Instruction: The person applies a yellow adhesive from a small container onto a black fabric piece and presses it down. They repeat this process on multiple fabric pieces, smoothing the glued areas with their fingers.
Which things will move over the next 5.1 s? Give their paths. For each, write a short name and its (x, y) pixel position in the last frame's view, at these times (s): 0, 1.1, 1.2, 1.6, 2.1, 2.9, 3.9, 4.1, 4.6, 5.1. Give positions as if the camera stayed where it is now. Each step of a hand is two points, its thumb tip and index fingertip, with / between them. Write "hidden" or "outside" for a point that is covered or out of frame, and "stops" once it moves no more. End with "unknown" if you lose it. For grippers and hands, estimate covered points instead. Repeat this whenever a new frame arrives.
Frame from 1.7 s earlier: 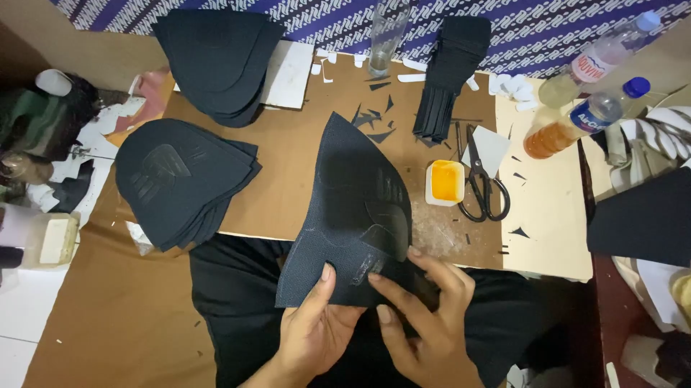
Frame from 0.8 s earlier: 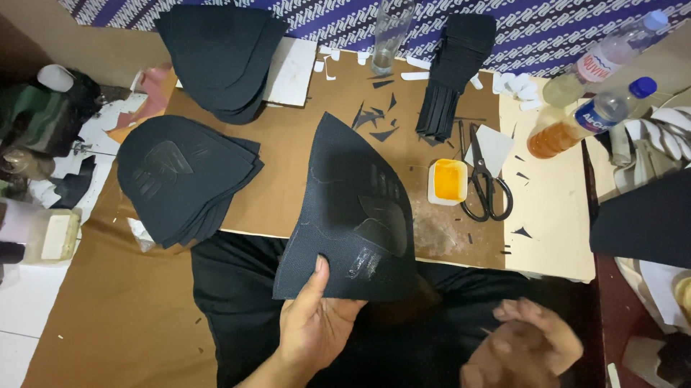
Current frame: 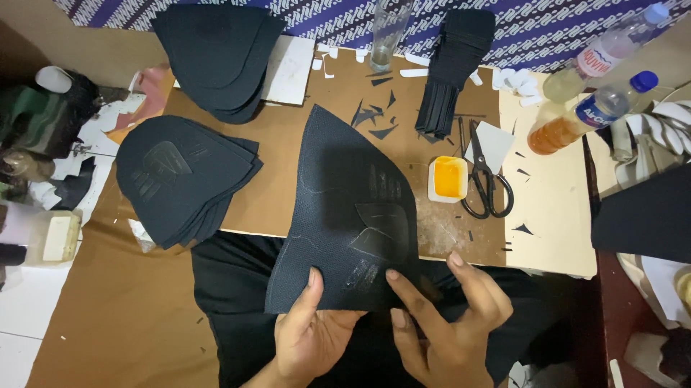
black fabric shoe upper piece: (348, 216) (342, 214) (342, 214) (340, 213) (338, 212) (334, 214) (345, 201) (344, 200) (351, 201) (350, 222)
left hand: (313, 273)/(344, 242) (308, 271)/(346, 240) (308, 269)/(350, 241) (306, 270)/(341, 240) (304, 269)/(324, 232) (299, 271)/(334, 241) (291, 239)/(315, 206) (337, 264)/(330, 210) (363, 262)/(364, 237) (375, 299)/(377, 275)
right hand: (400, 307)/(395, 274) (388, 330)/(388, 275) (384, 328)/(386, 276) (382, 341)/(373, 289) (555, 352)/(557, 332) (396, 365)/(372, 313) (458, 188)/(456, 182) (458, 200)/(460, 197) (470, 216)/(478, 221) (399, 302)/(389, 274)

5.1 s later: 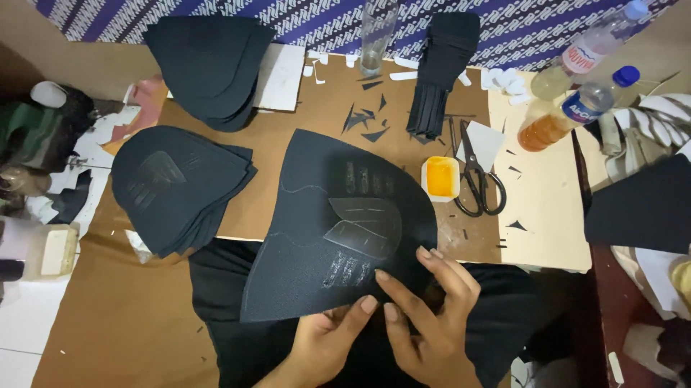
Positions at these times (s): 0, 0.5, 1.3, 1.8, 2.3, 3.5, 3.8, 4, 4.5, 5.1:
black fabric shoe upper piece: (343, 224) (343, 227) (343, 219) (339, 217) (341, 221) (356, 244) (353, 226) (331, 179) (310, 99) (310, 99)
left hand: (370, 300)/(371, 276) (371, 306)/(372, 277) (368, 284)/(364, 255) (367, 289)/(377, 282) (368, 299)/(379, 290) (316, 277)/(323, 238) (340, 258)/(336, 226) (322, 207)/(313, 181) (343, 162)/(296, 139) (436, 202)/(428, 157)
right hand: (393, 302)/(382, 274) (390, 312)/(378, 282) (518, 343)/(560, 303) (398, 317)/(387, 278) (387, 313)/(376, 275) (398, 270)/(463, 206) (377, 249)/(435, 204) (384, 244)/(441, 202) (472, 209)/(475, 187) (445, 205)/(450, 183)

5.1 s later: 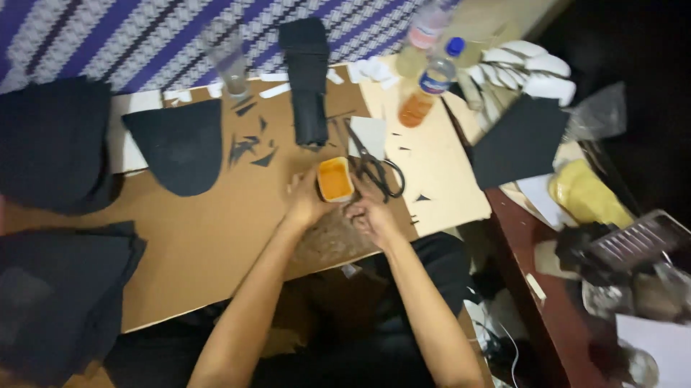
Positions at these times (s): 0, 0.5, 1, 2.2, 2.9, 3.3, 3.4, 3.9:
black fabric shoe upper piece: (45, 135) (45, 135) (45, 135) (45, 135) (45, 135) (41, 138) (38, 131) (216, 226)
left hand: (345, 205)/(324, 164) (345, 201)/(325, 164) (276, 245)/(273, 233) (87, 299)/(73, 289) (90, 195)/(65, 190) (33, 137)/outside (28, 138)/outside (172, 291)/(174, 253)
right hand: (354, 204)/(352, 181) (354, 214)/(352, 198) (357, 239)/(366, 214) (348, 206)/(349, 194) (352, 215)/(357, 199) (367, 243)/(379, 224) (368, 253)/(378, 234) (362, 272)/(391, 209)

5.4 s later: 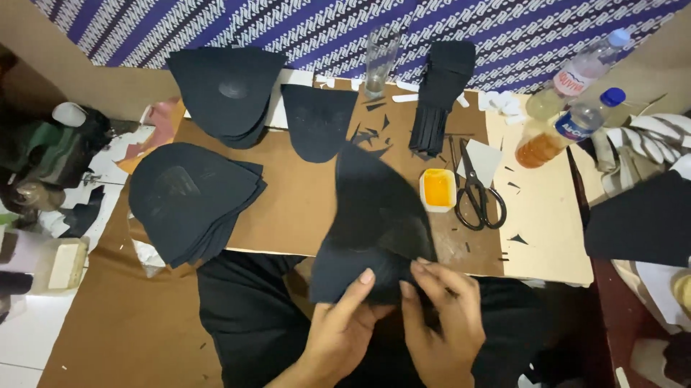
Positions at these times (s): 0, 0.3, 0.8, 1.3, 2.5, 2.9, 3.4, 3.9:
black fabric shoe upper piece: (373, 230) (372, 233) (372, 238) (373, 229) (372, 225) (373, 226) (375, 230) (357, 246)
left hand: (365, 274)/(364, 248) (355, 285)/(349, 256) (356, 292)/(365, 269) (356, 294)/(370, 271) (351, 288)/(367, 262) (357, 291)/(366, 268) (359, 283)/(377, 274) (376, 290)/(378, 275)
right hand: (404, 287)/(410, 269) (409, 297)/(406, 281) (395, 293)/(400, 280) (397, 294)/(396, 278) (395, 306)/(398, 274) (395, 308)/(395, 277) (400, 316)/(403, 285) (399, 305)/(404, 274)

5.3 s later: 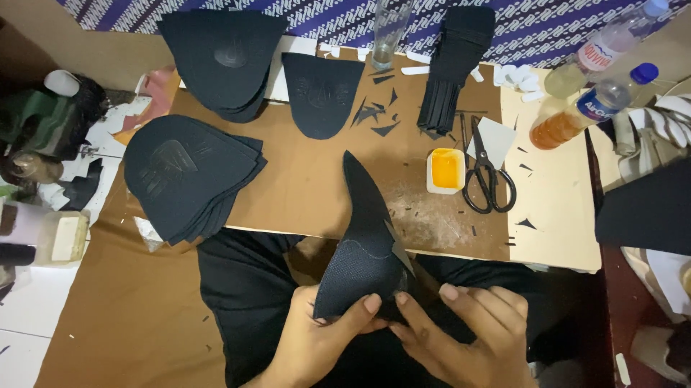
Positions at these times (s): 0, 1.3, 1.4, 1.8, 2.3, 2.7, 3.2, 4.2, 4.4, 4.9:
black fabric shoe upper piece: (365, 242) (360, 233) (344, 239) (327, 233) (337, 232) (337, 213) (353, 212) (359, 218) stops
left hand: (378, 297)/(369, 315) (307, 273)/(321, 240) (329, 276)/(330, 234) (325, 253)/(308, 222) (332, 266)/(322, 228) (331, 254)/(333, 222) (364, 274)/(376, 267) (375, 295)/(388, 290) stops
right hand: (395, 326)/(402, 304) (414, 267)/(471, 207) (397, 260)/(458, 202) (436, 198)/(452, 180) (443, 184)/(442, 179) (459, 193)/(460, 188) (418, 286)/(411, 263) (389, 293)/(385, 263) (389, 295)/(380, 268) (394, 302)/(385, 269)

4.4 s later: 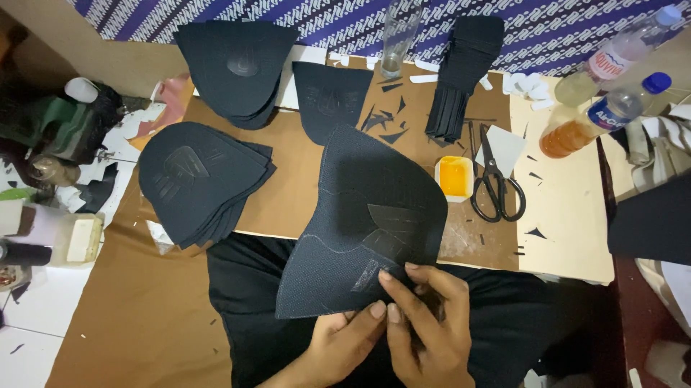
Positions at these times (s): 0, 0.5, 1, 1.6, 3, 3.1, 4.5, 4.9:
black fabric shoe upper piece: (367, 226) (365, 225) (365, 222) (368, 228) (363, 232) (364, 232) (357, 226) (347, 213)
left hand: (382, 307)/(394, 297) (379, 305)/(393, 297) (378, 300)/(385, 319) (378, 299)/(393, 276) (377, 296)/(392, 268) (376, 294)/(393, 264) (357, 271)/(364, 250) (332, 253)/(331, 257)
right hand: (397, 304)/(388, 276) (402, 310)/(393, 277) (394, 313)/(386, 271) (396, 316)/(387, 276) (442, 312)/(426, 281) (461, 322)/(434, 272) (532, 277)/(539, 237) (465, 197)/(465, 183)

